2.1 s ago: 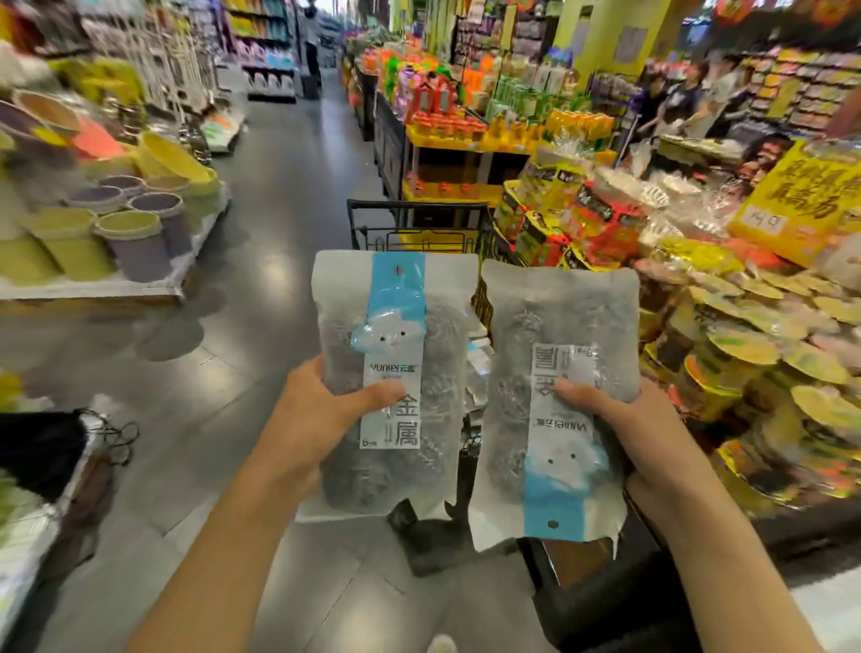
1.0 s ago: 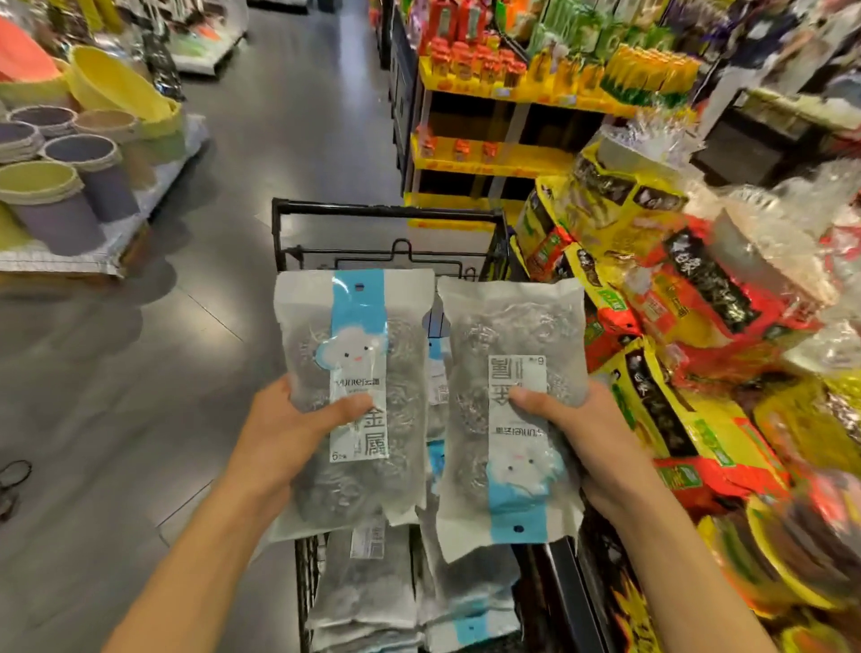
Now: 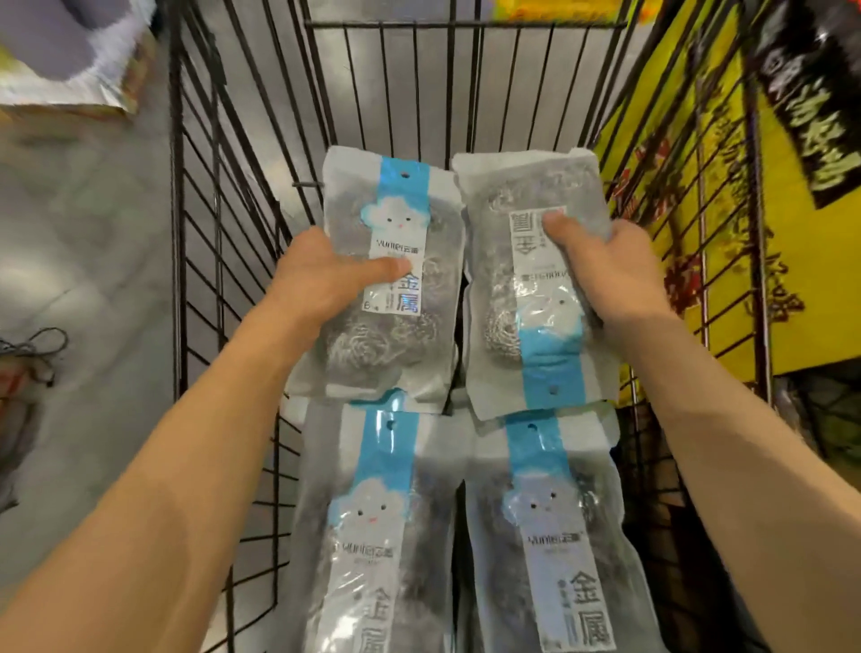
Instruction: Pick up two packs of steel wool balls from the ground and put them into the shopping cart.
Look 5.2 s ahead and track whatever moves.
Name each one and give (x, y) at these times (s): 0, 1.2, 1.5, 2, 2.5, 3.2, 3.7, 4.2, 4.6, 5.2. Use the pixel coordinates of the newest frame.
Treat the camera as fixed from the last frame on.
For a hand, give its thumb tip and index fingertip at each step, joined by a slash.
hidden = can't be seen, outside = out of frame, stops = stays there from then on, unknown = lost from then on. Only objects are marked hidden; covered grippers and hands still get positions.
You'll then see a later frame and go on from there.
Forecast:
steel wool pack with blue stripe: (390, 280) (385, 254) stops
steel wool pack with blue stripe: (538, 280) (526, 255) stops

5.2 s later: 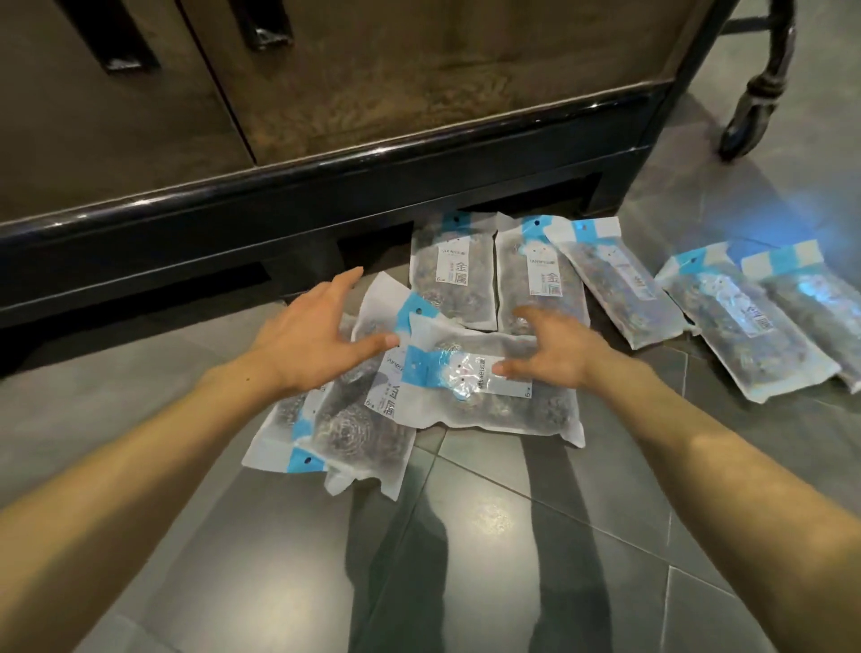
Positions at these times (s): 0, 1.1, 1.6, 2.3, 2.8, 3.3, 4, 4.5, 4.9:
steel wool pack with blue stripe: (366, 404) (412, 399) (398, 288) hidden hidden hidden hidden hidden hidden
steel wool pack with blue stripe: (487, 382) (542, 397) (595, 277) hidden hidden hidden hidden hidden hidden
left hand: (402, 335)/(360, 263) (418, 403)/(414, 378) (388, 293)/(389, 266) unknown
right hand: (493, 370)/(516, 312) (534, 395)/(536, 393) (590, 272)/(583, 262) unknown

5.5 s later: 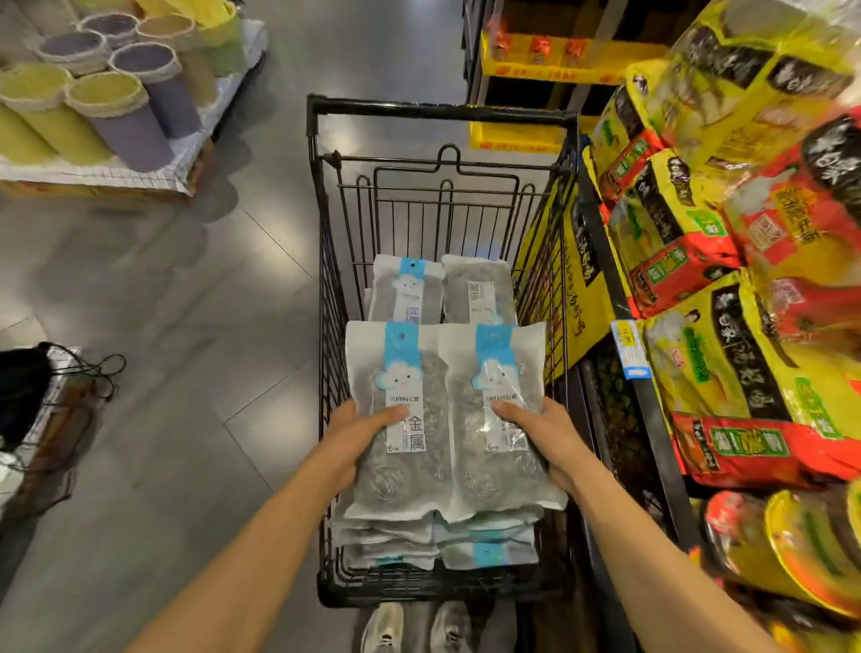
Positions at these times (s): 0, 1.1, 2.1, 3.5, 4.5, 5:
steel wool pack with blue stripe: (499, 417) (482, 442) stops
left hand: (413, 416)/(390, 404) (418, 401)/(392, 346) outside unknown
right hand: (492, 408)/(499, 395) (500, 414)/(534, 374) unknown

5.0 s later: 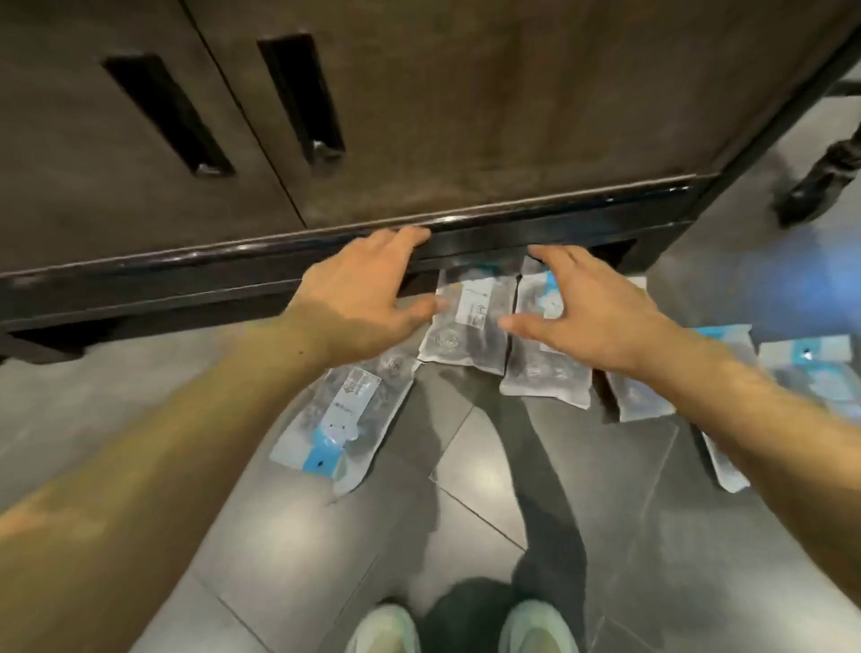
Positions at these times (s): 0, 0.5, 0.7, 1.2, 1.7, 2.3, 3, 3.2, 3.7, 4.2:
steel wool pack with blue stripe: (347, 417) (347, 417) (347, 417) (347, 407) (358, 425) (346, 394) hidden hidden hidden hidden
steel wool pack with blue stripe: (471, 316) (471, 316) (471, 316) (467, 320) (465, 322) (486, 343) hidden hidden hidden hidden
left hand: (448, 292)/(427, 223) (401, 337)/(384, 286) (376, 353)/(352, 313) (356, 386)/(327, 360) (369, 417)/(356, 405) (358, 388)/(346, 360) unknown
right hand: (500, 318)/(532, 242) (466, 328)/(492, 281) (470, 314)/(499, 297) (456, 309)/(505, 309) (447, 329)/(480, 320) (481, 359)/(497, 326) unknown

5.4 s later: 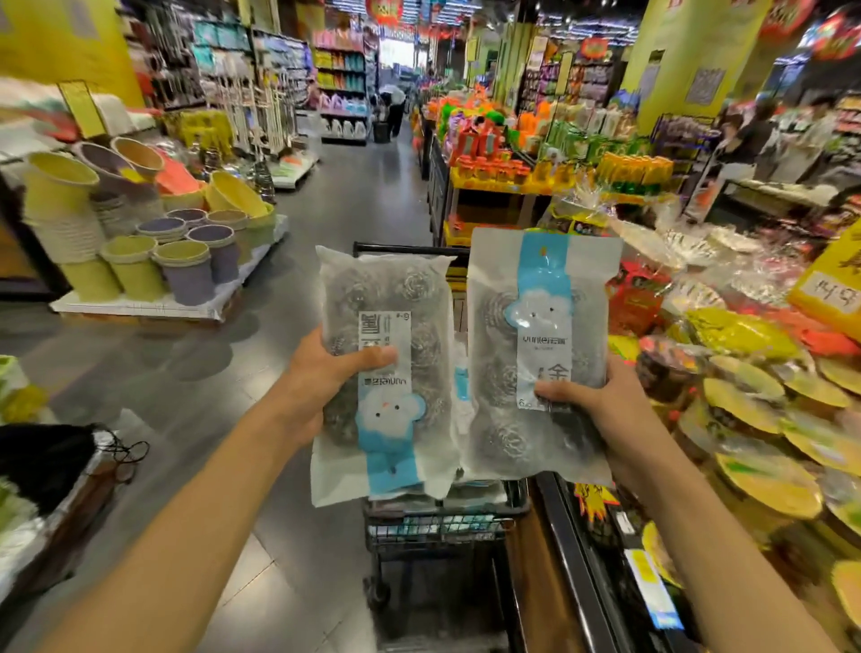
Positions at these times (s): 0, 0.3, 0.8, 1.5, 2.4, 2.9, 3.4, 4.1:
steel wool pack with blue stripe: (385, 377) (396, 297) (405, 282) (407, 338) (408, 339) (408, 339) hidden hidden
steel wool pack with blue stripe: (538, 357) (512, 314) (481, 302) (463, 356) (455, 368) (455, 368) hidden hidden
left hand: (395, 356)/(386, 330) (408, 287)/(396, 282) (409, 282)/(404, 280) (409, 339)/(405, 336) (415, 347)/(404, 329) (488, 310)/(483, 280) (777, 434)/(767, 363) unknown
right hand: (534, 391)/(548, 348) (506, 322)/(518, 295) (476, 295)/(481, 279) (458, 349)/(463, 342) (456, 349)/(472, 329) (512, 311)/(547, 297) (793, 491)/outside unknown

